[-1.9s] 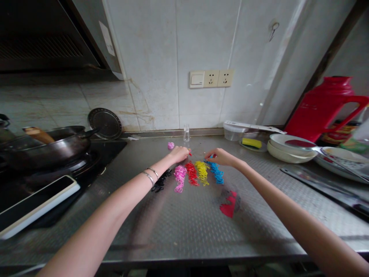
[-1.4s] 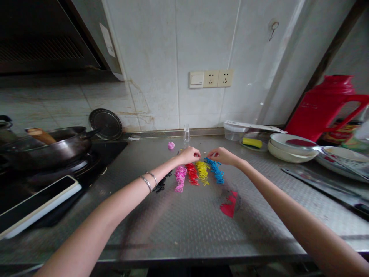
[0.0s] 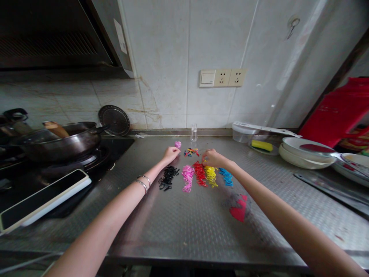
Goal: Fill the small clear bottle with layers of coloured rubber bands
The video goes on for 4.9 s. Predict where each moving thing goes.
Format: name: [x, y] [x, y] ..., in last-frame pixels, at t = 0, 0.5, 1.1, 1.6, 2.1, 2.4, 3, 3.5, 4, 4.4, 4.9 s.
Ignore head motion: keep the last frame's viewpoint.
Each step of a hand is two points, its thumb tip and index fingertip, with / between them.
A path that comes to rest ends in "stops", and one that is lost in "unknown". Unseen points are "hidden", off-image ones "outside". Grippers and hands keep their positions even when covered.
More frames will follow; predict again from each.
left hand: [179, 151]/[181, 153] [179, 151]/[181, 153] [179, 151]/[181, 153] [179, 151]/[181, 153] [180, 146]/[180, 148] [192, 149]/[191, 150] [192, 155]/[192, 156] [193, 155]/[194, 156] [178, 146]/[178, 149] [176, 146]/[176, 149] [180, 147]/[181, 150]
right hand: [204, 164]/[203, 163] [204, 163]/[201, 162] [203, 153]/[201, 153] [201, 151]/[200, 152] [199, 150]/[197, 151] [195, 150]/[194, 151] [202, 149]/[200, 151] [201, 156]/[198, 158] [205, 152]/[200, 149] [197, 151]/[193, 148] [198, 149]/[193, 146]

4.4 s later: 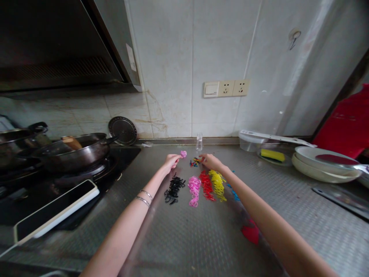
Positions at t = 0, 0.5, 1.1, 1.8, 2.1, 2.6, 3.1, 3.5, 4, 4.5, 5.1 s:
left hand: [183, 157]/[182, 159] [187, 158]/[187, 160] [193, 163]/[194, 164] [200, 168]/[201, 169] [193, 162]/[195, 163] [207, 163]/[209, 164] [205, 171]/[205, 171] [202, 172]/[203, 173] [205, 170]/[209, 171] [194, 156]/[196, 155] [188, 158]/[189, 158]
right hand: [204, 162]/[199, 157] [204, 159]/[199, 156] [208, 163]/[202, 162] [211, 166]/[206, 167] [208, 168]/[202, 168] [217, 153]/[213, 153] [221, 164]/[218, 163] [225, 172]/[224, 171] [225, 172]/[224, 171] [221, 165]/[218, 164] [204, 160]/[201, 159]

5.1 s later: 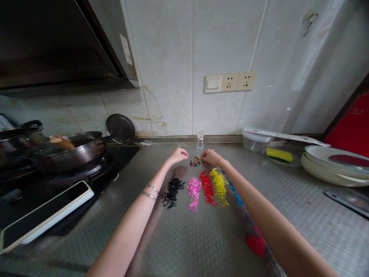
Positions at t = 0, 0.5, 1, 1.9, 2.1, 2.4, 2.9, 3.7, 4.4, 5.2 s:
left hand: [188, 158]/[189, 158] [189, 160]/[189, 160] [193, 166]/[192, 165] [203, 174]/[204, 173] [195, 161]/[195, 162] [181, 155]/[180, 156] [179, 157]/[179, 159] [178, 158]/[179, 159] [179, 159]/[180, 161] [187, 164]/[189, 165]
right hand: [205, 160]/[202, 159] [208, 158]/[206, 158] [220, 169]/[216, 167] [212, 163]/[208, 163] [211, 162]/[207, 163] [201, 161]/[198, 161] [193, 165]/[191, 165] [194, 165]/[193, 165] [200, 162]/[200, 164] [210, 164]/[209, 166]

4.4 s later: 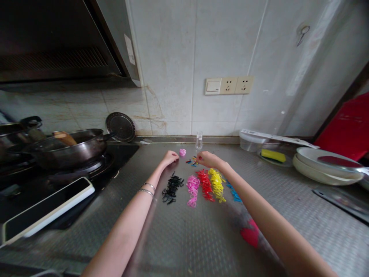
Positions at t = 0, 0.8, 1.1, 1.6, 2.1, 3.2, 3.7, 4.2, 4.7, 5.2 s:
black rubber band: [188, 162] [188, 161] [187, 160] [185, 160] [196, 158] [202, 158] [173, 176] hidden hidden hidden
left hand: [178, 158]/[179, 159] [186, 162]/[188, 163] [185, 160]/[185, 162] [185, 160]/[182, 161] [195, 159]/[193, 160] [191, 158]/[189, 160] [184, 158]/[183, 161] [192, 165]/[191, 165] [193, 165]/[195, 165] [197, 163]/[199, 163]
right hand: [198, 161]/[199, 162] [209, 163]/[207, 165] [211, 163]/[209, 165] [213, 167]/[209, 168] [198, 162]/[196, 158] [204, 158]/[204, 159] [176, 177]/[173, 175] [204, 160]/[201, 160] [206, 160]/[203, 159] [202, 163]/[200, 164]

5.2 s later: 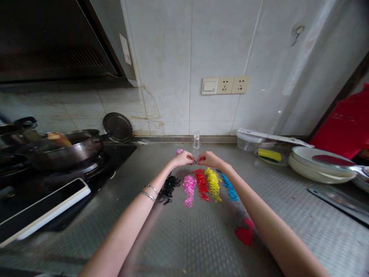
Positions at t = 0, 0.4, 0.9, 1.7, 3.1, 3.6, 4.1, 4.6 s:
blue rubber band: [194, 162] [187, 162] [187, 162] [200, 161] [216, 165] hidden hidden hidden
black rubber band: hidden hidden hidden hidden [185, 159] [170, 173] [170, 174] hidden
left hand: [193, 163]/[195, 164] [186, 159]/[187, 161] [185, 163]/[186, 165] [198, 163]/[201, 163] [184, 159]/[185, 162] [169, 176]/[168, 177] [171, 171]/[169, 174] [168, 171]/[167, 174]
right hand: [199, 163]/[197, 164] [215, 161]/[214, 161] [223, 163]/[221, 164] [205, 163]/[202, 164] [219, 164]/[216, 164] [209, 162]/[205, 164] [199, 163]/[197, 162] [196, 164]/[195, 164]

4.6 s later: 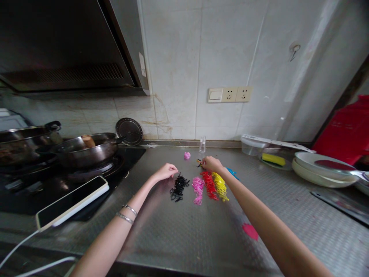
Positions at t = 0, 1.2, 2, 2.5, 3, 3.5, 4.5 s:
left hand: [178, 171]/[177, 174] [176, 172]/[176, 174] [186, 169]/[187, 170] [200, 168]/[200, 168] [199, 166]/[198, 168] [183, 176]/[182, 176] [178, 172]/[180, 171]
right hand: [204, 166]/[203, 166] [184, 184]/[181, 184] [224, 171]/[221, 169] [225, 173]/[222, 172] [225, 173]/[223, 173] [225, 174]/[222, 174] [205, 167]/[205, 167]

